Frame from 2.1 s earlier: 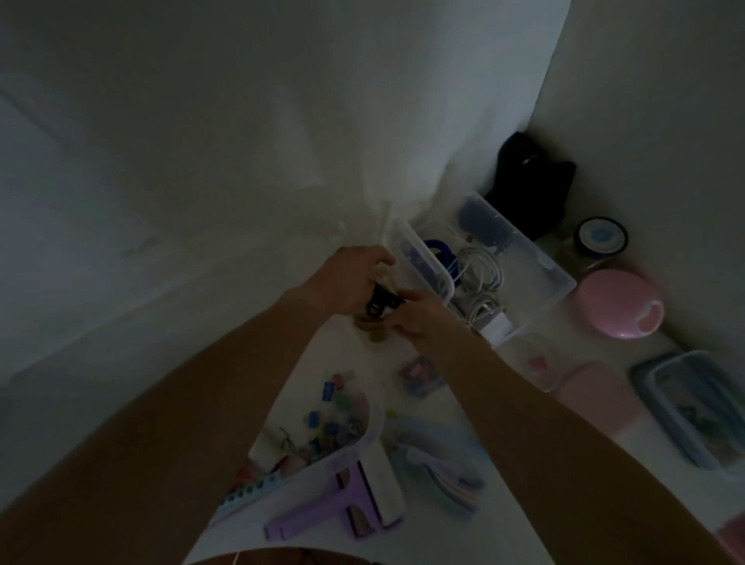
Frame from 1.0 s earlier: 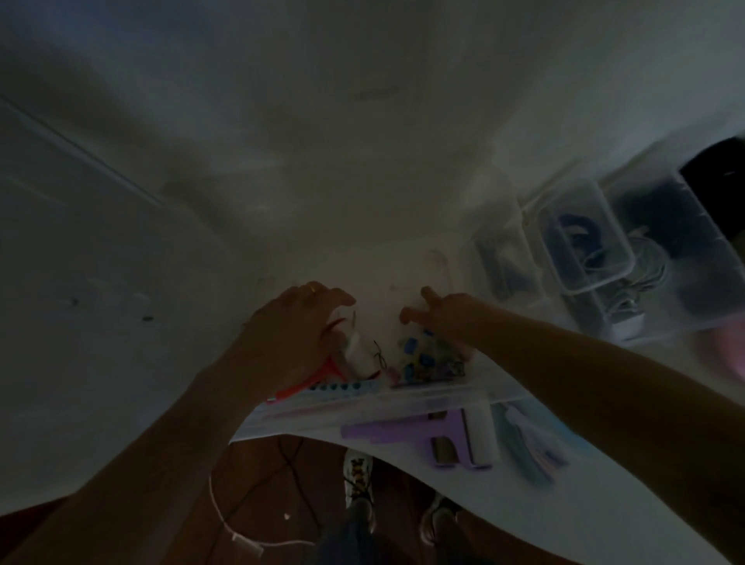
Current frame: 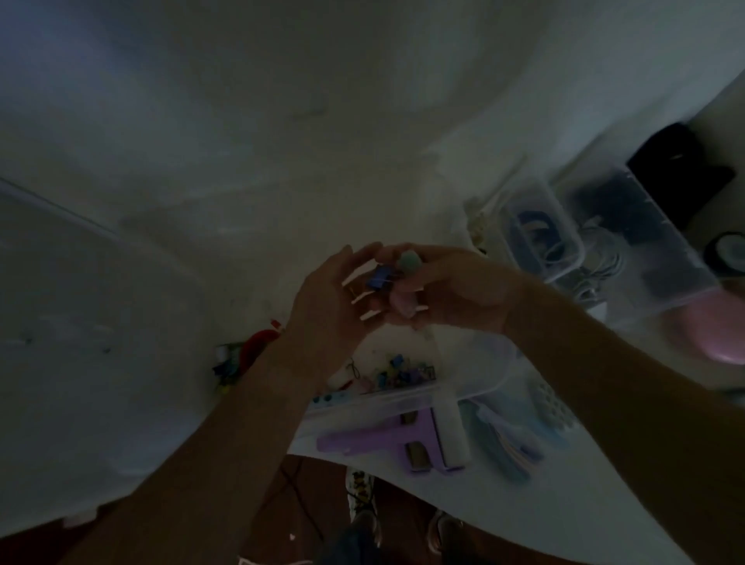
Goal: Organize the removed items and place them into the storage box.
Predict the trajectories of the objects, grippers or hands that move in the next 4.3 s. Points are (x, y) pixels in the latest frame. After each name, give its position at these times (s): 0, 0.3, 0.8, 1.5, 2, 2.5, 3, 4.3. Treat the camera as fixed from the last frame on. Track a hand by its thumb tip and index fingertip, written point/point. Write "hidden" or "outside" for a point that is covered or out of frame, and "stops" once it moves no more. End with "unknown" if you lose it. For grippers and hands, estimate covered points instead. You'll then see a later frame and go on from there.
blue binder clip: (381, 278) (453, 276) (604, 412) (561, 391) (527, 349) hidden hidden hidden
small mint green oval item: (409, 262) (514, 279) (708, 449) hidden hidden (675, 377) hidden hidden
small pink oval item: (403, 301) (495, 311) (695, 475) hidden hidden (650, 386) hidden hidden
left hand: (353, 252)/(383, 255) (469, 258)/(500, 260) (645, 419)/(650, 422) (563, 373)/(550, 381) (526, 354)/(516, 335) (548, 381)/(543, 376) (586, 394)/(602, 392) (390, 370)/(391, 372)
right hand: (395, 294)/(368, 267) (527, 254)/(469, 255) (707, 442)/(671, 420) (606, 407)/(605, 423) (566, 358)/(563, 376) (680, 375)/(671, 369) (695, 391)/(670, 373) (387, 388)/(405, 375)

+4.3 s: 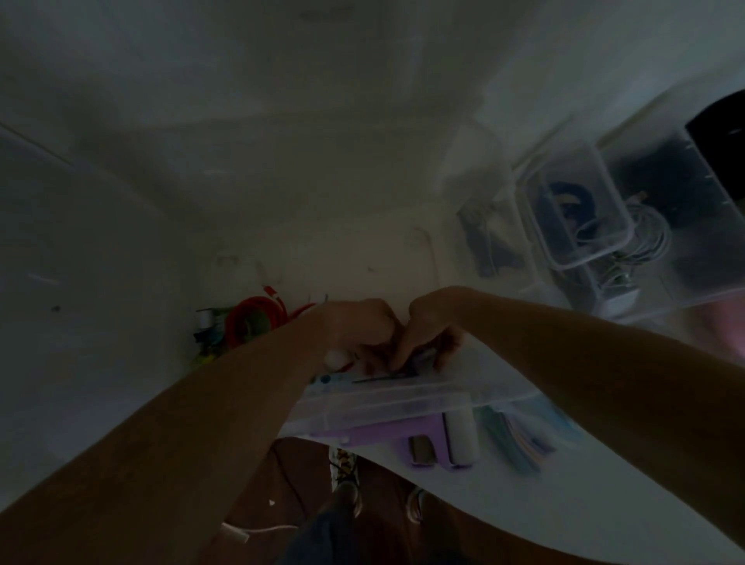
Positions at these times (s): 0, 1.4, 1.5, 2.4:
small mint green oval item: hidden (674, 294) outside hidden
handful of colorful binder clips: (402, 361) (551, 290) (582, 305) (690, 391)
left hand: (398, 349)/(397, 352) (607, 254)/(650, 252) (646, 282)/(671, 282) (728, 384)/outside
right hand: (394, 370)/(413, 356) (662, 311)/(655, 233) (730, 354)/(722, 277) outside/(714, 361)

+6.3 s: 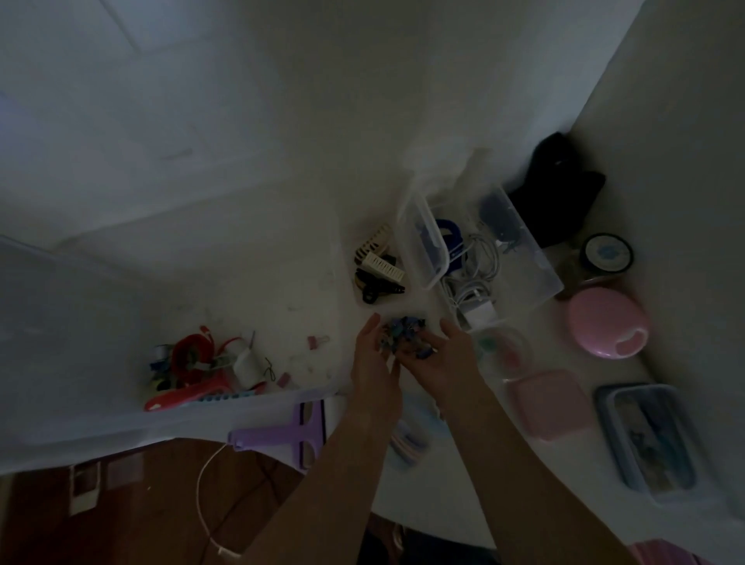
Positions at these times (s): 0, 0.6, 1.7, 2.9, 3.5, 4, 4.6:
coiled red cable: (193, 355) (193, 355) (194, 348) (218, 319) (499, 294) (490, 296) (490, 296)
left hand: (393, 330)/(400, 316) (378, 335)/(380, 325) (161, 351)/(169, 319) (176, 305)/(173, 294) (288, 289)/(288, 283) (126, 348)/(134, 318) (83, 373)/(105, 364)
right hand: (438, 323)/(413, 331) (442, 307)/(403, 323) (306, 331)/(313, 284) (196, 309)/(208, 300) (500, 300)/(496, 308) (198, 329)/(198, 311) (203, 342)/(204, 332)

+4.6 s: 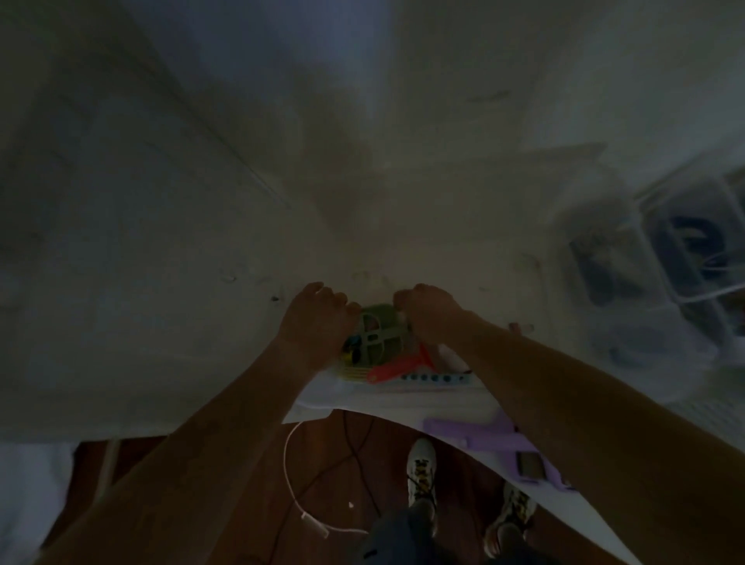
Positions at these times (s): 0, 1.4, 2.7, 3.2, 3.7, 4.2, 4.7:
green mini dustpan with brush: (380, 334) (491, 200) (528, 260) outside outside outside outside
small pink binder clip: hidden (489, 238) (419, 269) (512, 306) (610, 346) (713, 387) hidden
left hand: (316, 332)/(333, 327) (465, 240)/(469, 232) (416, 280)/(426, 261) outside outside (714, 392)/(709, 376) outside
right hand: (412, 318)/(405, 307) (516, 228)/(518, 229) (548, 276)/(543, 286) outside outside (713, 402)/(718, 393) outside

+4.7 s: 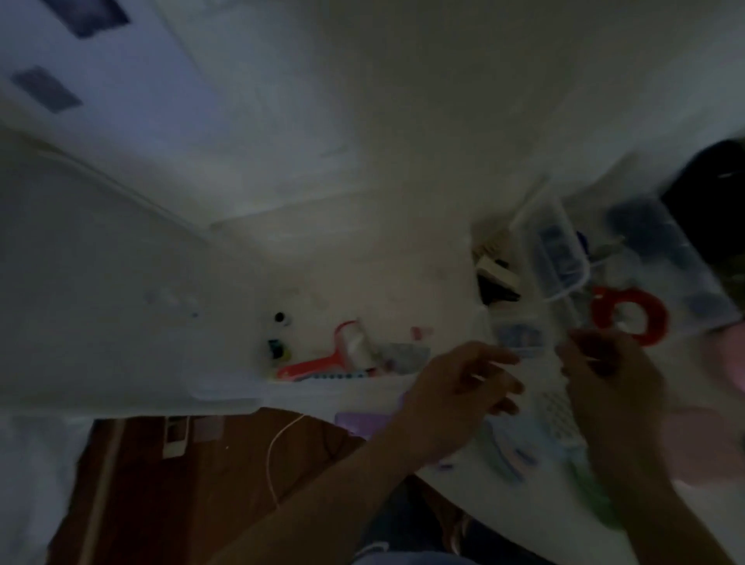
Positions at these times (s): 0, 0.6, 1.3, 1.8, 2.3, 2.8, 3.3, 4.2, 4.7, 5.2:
red lint roller: (338, 359) (336, 357) (387, 242) (563, 424) (513, 412) (509, 414) stops
light blue dotted brush: (338, 375) (338, 375) (380, 257) (558, 460) (553, 426) (555, 460) (551, 486) stops
clear plastic protractor: (403, 356) (403, 356) (403, 356) (403, 356) (403, 356) (403, 356) (403, 356) (416, 346) (470, 307) (536, 373)
left hand: (503, 377)/(516, 366) (312, 381)/(313, 367) (359, 272)/(363, 255) (548, 449)/(559, 465) (504, 434)/(511, 450) (504, 454)/(491, 415) (462, 398)/(467, 381) (371, 349)/(382, 323) (392, 361)/(394, 352) (426, 337)/(420, 327)
right hand: (559, 341)/(569, 337) (345, 365)/(358, 353) (392, 226)/(406, 237) (626, 409)/(616, 409) (544, 418)/(561, 399) (552, 421)/(569, 409) (514, 380)/(528, 357) (404, 337)/(412, 333) (475, 308)/(472, 299) (550, 370)/(544, 351)

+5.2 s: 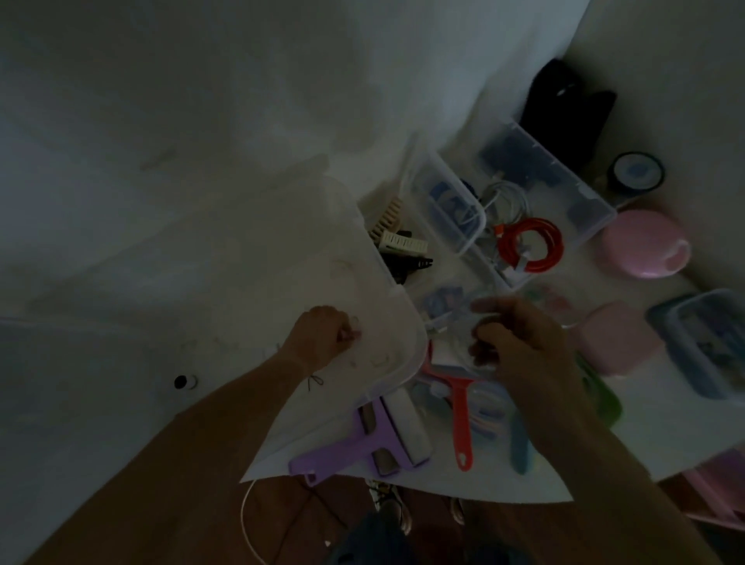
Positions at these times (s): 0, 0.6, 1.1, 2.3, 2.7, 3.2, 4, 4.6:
clear plastic protractor: (471, 335) (512, 341) (537, 353) (738, 399) outside hidden hidden hidden
pink binder clip: (353, 333) (348, 328) hidden hidden hidden hidden (464, 278) hidden
left hand: (355, 337)/(346, 328) (350, 342)/(337, 338) (392, 343)/(386, 327) (589, 331)/(620, 334) (631, 337)/(636, 343) (578, 341)/(566, 310) (456, 310)/(444, 296) (453, 318)/(442, 290)
right hand: (484, 328)/(471, 311) (521, 342)/(527, 328) (543, 355)/(555, 343) outside outside (536, 319)/(505, 316) (472, 276)/(470, 261) (507, 300)/(497, 305)

